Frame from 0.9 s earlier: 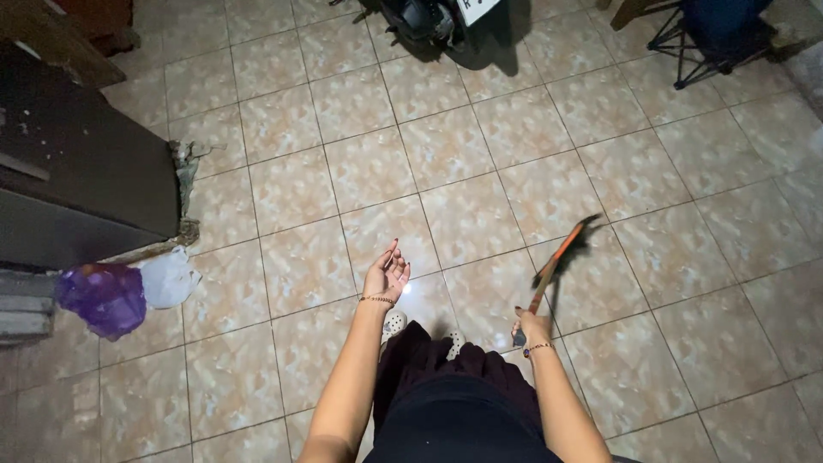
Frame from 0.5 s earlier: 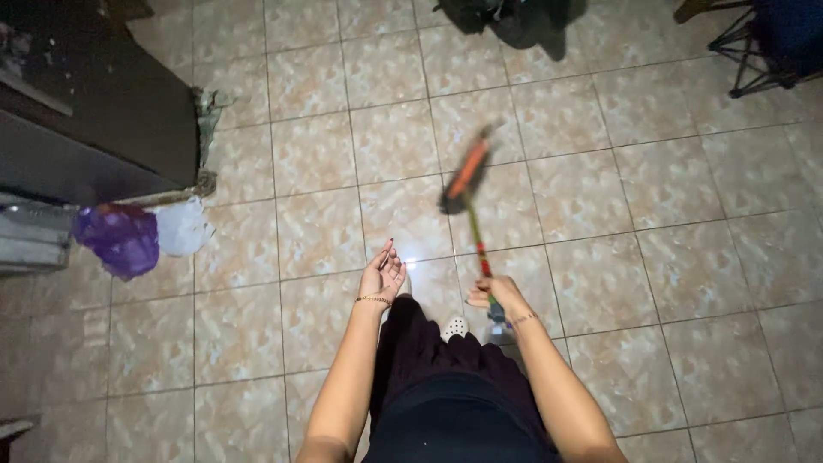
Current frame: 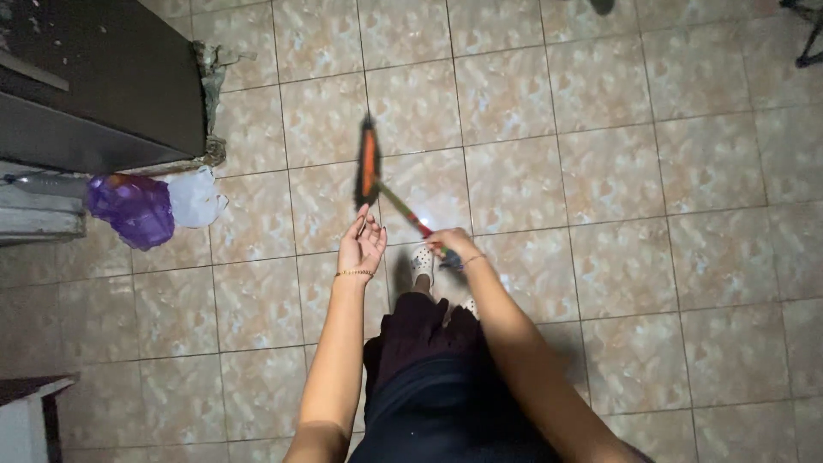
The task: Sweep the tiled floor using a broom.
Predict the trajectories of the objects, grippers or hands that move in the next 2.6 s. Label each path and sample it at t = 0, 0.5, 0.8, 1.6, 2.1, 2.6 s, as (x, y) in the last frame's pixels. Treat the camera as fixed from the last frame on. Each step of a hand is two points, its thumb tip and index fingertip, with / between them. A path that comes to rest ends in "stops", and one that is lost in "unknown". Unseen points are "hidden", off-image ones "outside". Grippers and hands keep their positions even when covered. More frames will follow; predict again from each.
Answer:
broom with orange head and black bristles: (386, 193) (602, 215) (544, 208) (629, 294) (448, 189) (397, 137)
left hand: (361, 220)/(365, 207) (377, 207)/(383, 195) (409, 214)/(415, 202) (415, 249)/(421, 236) (382, 190)/(386, 178) (318, 117)/(324, 107)
right hand: (428, 240)/(428, 244) (553, 264)/(553, 270) (532, 290)/(528, 284) (579, 335)/(580, 339) (472, 248)/(466, 249) (436, 187)/(440, 197)

